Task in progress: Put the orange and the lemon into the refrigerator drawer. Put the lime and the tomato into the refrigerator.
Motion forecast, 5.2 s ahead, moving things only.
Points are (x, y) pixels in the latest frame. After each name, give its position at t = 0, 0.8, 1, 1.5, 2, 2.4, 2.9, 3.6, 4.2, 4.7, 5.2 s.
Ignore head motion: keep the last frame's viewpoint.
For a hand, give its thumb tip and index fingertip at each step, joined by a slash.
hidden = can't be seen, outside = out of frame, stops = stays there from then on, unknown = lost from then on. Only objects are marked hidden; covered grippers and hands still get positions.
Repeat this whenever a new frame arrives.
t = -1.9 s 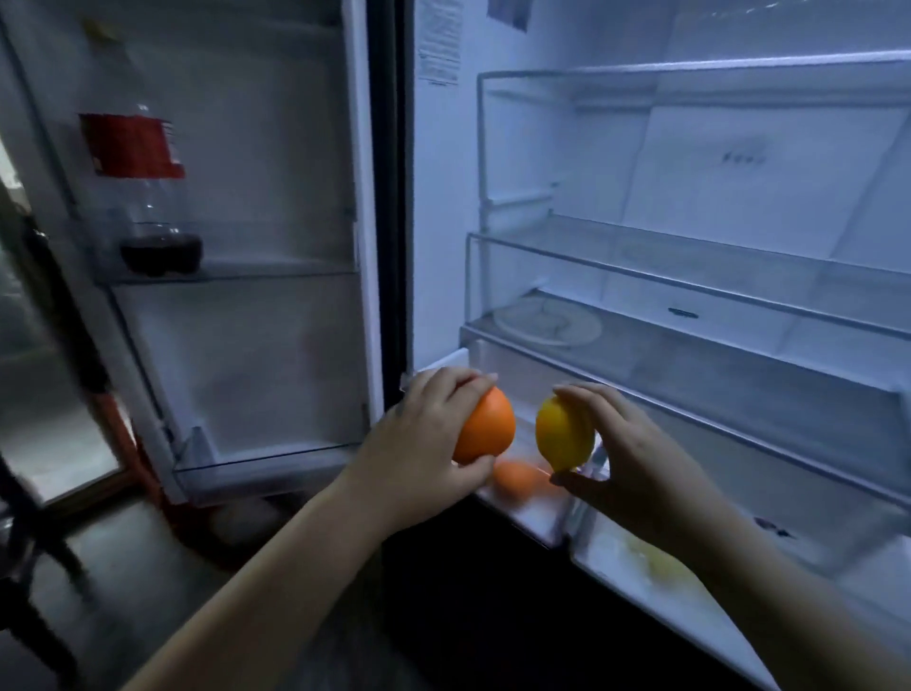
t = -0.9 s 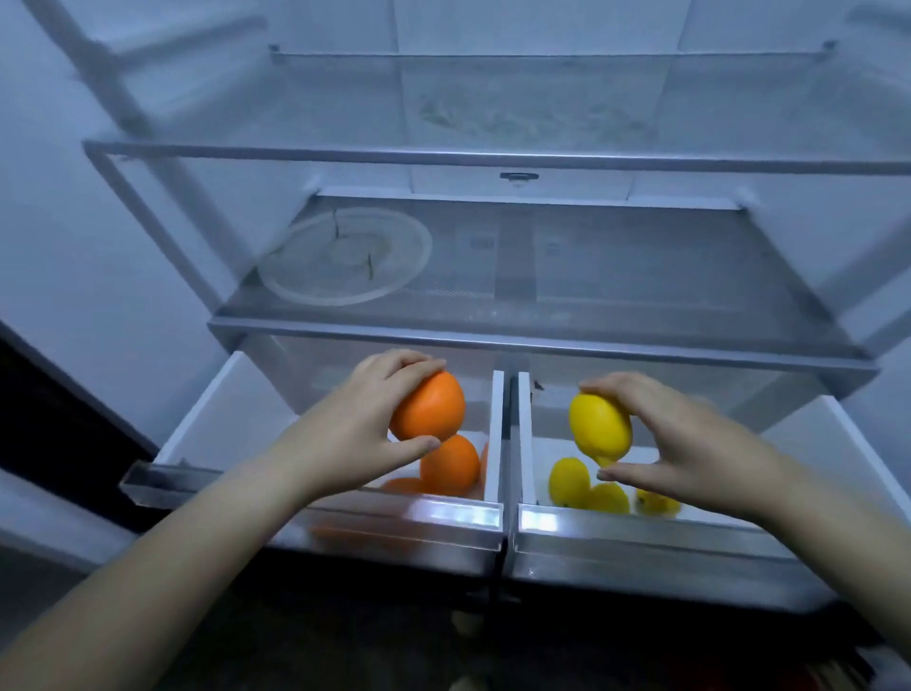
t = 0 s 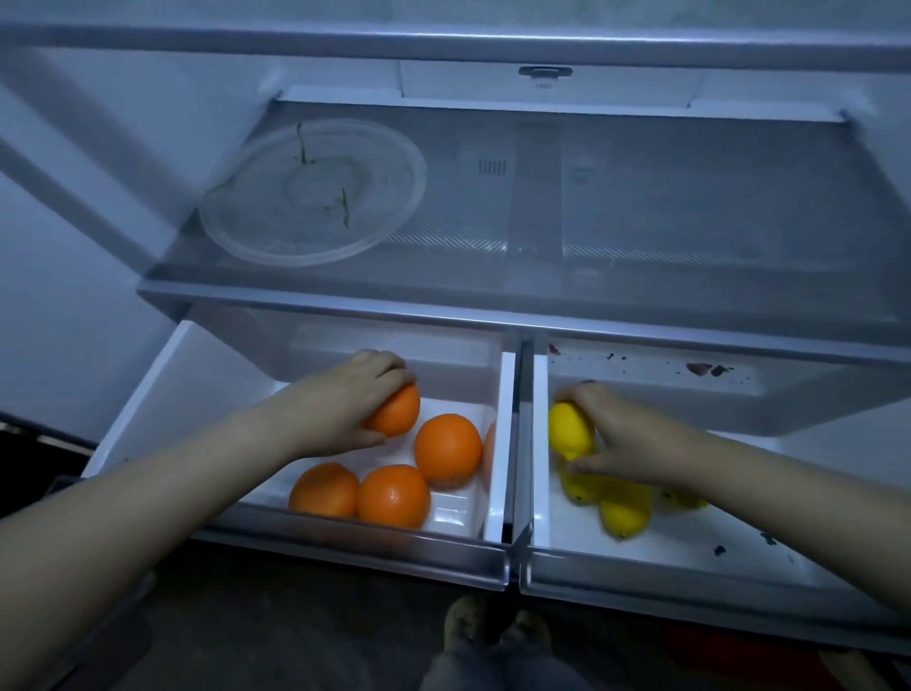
orange: (391, 406) (391, 428) (391, 433) (388, 436) (355, 544) hidden hidden hidden hidden hidden hidden
yellow lemon: (572, 430) (561, 448) (562, 448) (560, 450) (560, 450) hidden hidden hidden hidden hidden hidden
left hand: (398, 432)/(425, 365) (402, 448)/(419, 389) (400, 453)/(417, 395) (405, 446)/(420, 377) (331, 481)/(310, 369) outside unknown
right hand: (562, 462)/(549, 390) (546, 480)/(543, 410) (546, 482)/(543, 410) (549, 456)/(542, 390) (533, 451)/(520, 337) outside/(260, 623) unknown

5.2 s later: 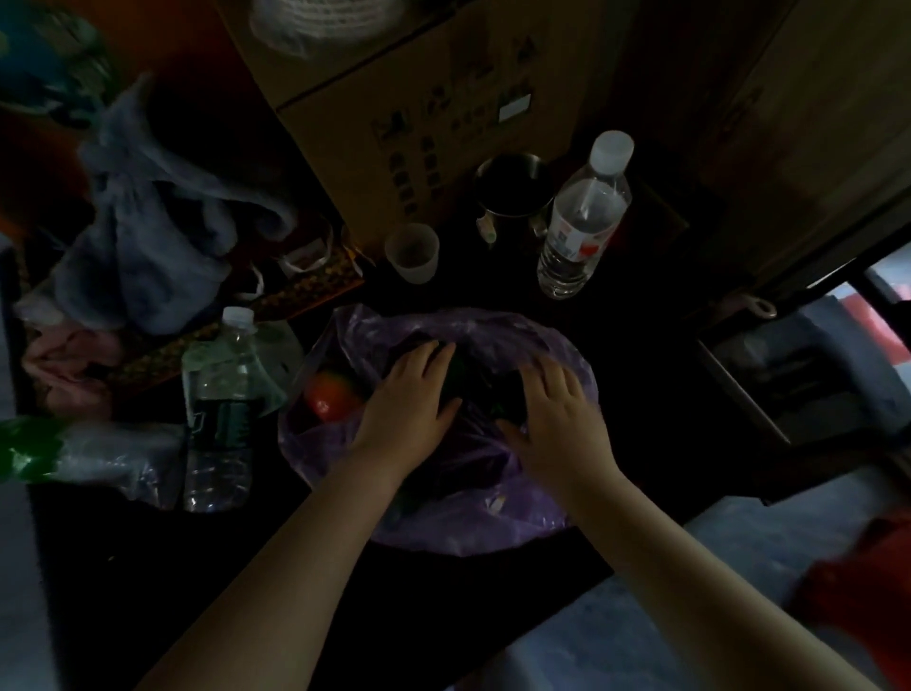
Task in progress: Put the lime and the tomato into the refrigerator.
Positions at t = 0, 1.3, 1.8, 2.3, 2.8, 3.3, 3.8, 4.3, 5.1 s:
green lime: (453, 370) (434, 450) outside hidden hidden hidden hidden hidden hidden
green lime: (515, 395) (516, 477) outside hidden hidden hidden hidden hidden hidden
left hand: (461, 393)/(450, 334) (443, 483)/(447, 402) outside unknown
right hand: (498, 424)/(524, 362) (494, 515)/(533, 434) outside unknown

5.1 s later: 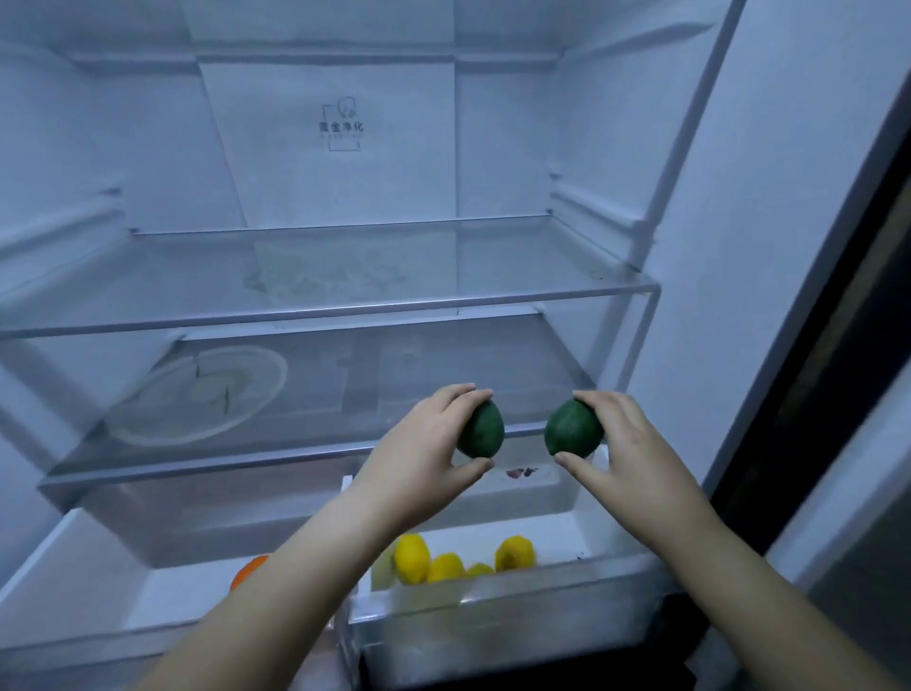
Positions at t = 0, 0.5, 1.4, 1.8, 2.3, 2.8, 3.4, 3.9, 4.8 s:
green lime: (480, 429) (481, 385) (481, 372) (478, 371) (478, 371) (478, 371) hidden hidden hidden
green lime: (574, 430) (538, 384) (531, 374) (533, 373) (533, 373) (533, 373) hidden hidden hidden
left hand: (491, 454)/(492, 384) (488, 398)/(492, 350) (491, 386)/(488, 341) (477, 381)/(468, 326) (453, 475)/(426, 416) outside unknown
right hand: (557, 450)/(569, 391) (524, 394)/(545, 354) (518, 381)/(539, 347) (515, 373)/(536, 334) (506, 461)/(512, 402) outside/(155, 649) unknown

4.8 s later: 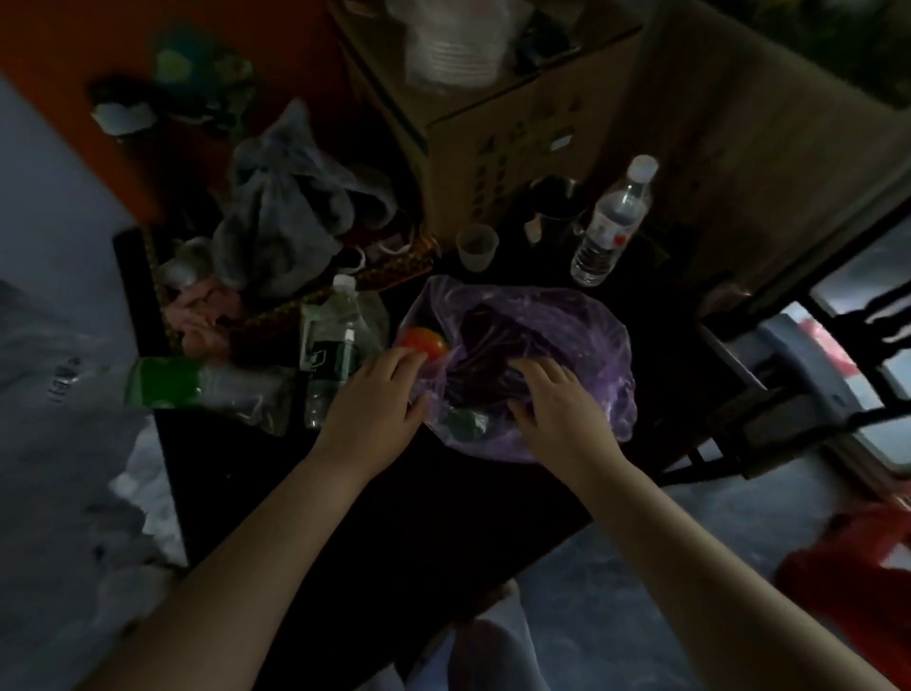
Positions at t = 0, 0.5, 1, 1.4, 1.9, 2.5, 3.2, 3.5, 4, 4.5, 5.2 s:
green lime: (465, 423) (465, 423) (464, 432) (463, 432) (510, 384) (587, 478) hidden hidden hidden hidden hidden
red and yellow tomato: (421, 345) (433, 345) (434, 348) (432, 359) (448, 356) (484, 422) hidden hidden hidden hidden hidden
left hand: (431, 391)/(422, 350) (437, 350)/(435, 332) (439, 367)/(429, 319) (439, 378)/(425, 333) (460, 380)/(443, 322) (484, 470)/(490, 377) unknown
right hand: (510, 396)/(513, 353) (466, 405)/(466, 377) (459, 448)/(457, 408) (458, 445)/(460, 408) (500, 399)/(511, 359) (561, 508)/(605, 462) unknown

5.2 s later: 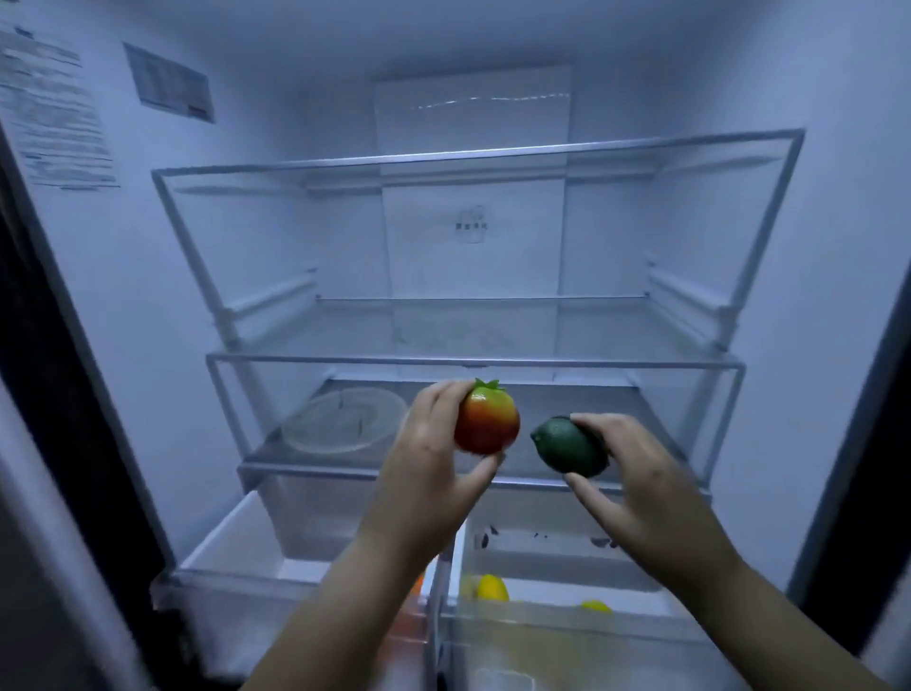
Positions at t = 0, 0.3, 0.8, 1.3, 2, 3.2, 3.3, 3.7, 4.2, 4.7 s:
green lime: (569, 446) (542, 415) (534, 426) (521, 431) (520, 438) (518, 445) stops
red and yellow tomato: (485, 419) (476, 343) (510, 322) stops
left hand: (504, 453)/(480, 383) (484, 366)/(471, 311) (512, 342)/(504, 296) (523, 338)/(505, 301) (530, 334)/(508, 302) (475, 412)/(455, 366) (468, 439)/(448, 394) (448, 579)/(429, 530) (419, 632)/(423, 592) (421, 632)/(425, 588)
right hand: (567, 478)/(568, 426) (535, 435)/(539, 395) (523, 437)/(534, 409) (517, 440)/(520, 409) (519, 448)/(521, 415) (516, 489)/(519, 451) (514, 510)/(516, 472) (499, 613)/(499, 569) (489, 645)/(485, 600) (493, 636)/(489, 600)

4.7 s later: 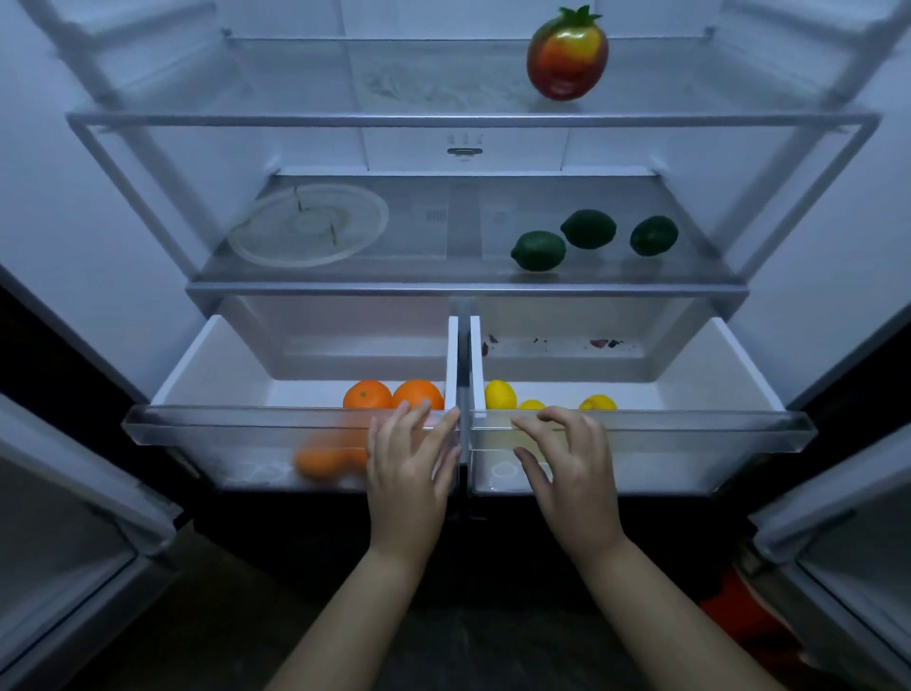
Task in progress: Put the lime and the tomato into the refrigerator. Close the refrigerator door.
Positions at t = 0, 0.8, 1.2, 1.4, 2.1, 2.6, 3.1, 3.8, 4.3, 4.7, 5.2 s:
clear plastic fridge drawer: (313, 406) (318, 405) (322, 395) (321, 381) (326, 374) (331, 361) (333, 359) (339, 338) (357, 347) stops
clear plastic fridge drawer: (626, 410) (621, 390) (623, 390) (615, 386) (609, 372) (607, 362) (606, 361) (588, 341) (596, 345) stops
left hand: (449, 448)/(450, 410) (464, 427)/(462, 389) (468, 405)/(465, 373) (452, 381)/(451, 350) (456, 359)/(457, 331) (455, 349)/(455, 309) (437, 380)/(417, 329) (432, 373)/(418, 313) (414, 360)/(391, 320) (293, 476)/(237, 423) outside
right hand: (527, 446)/(523, 416) (522, 404)/(519, 376) (525, 402)/(522, 375) (522, 389)/(514, 359) (520, 362)/(513, 333) (518, 350)/(510, 319) (516, 405)/(529, 343) (528, 394)/(523, 322) (490, 371)/(498, 317) (395, 436)/(406, 371) outside/(81, 607)

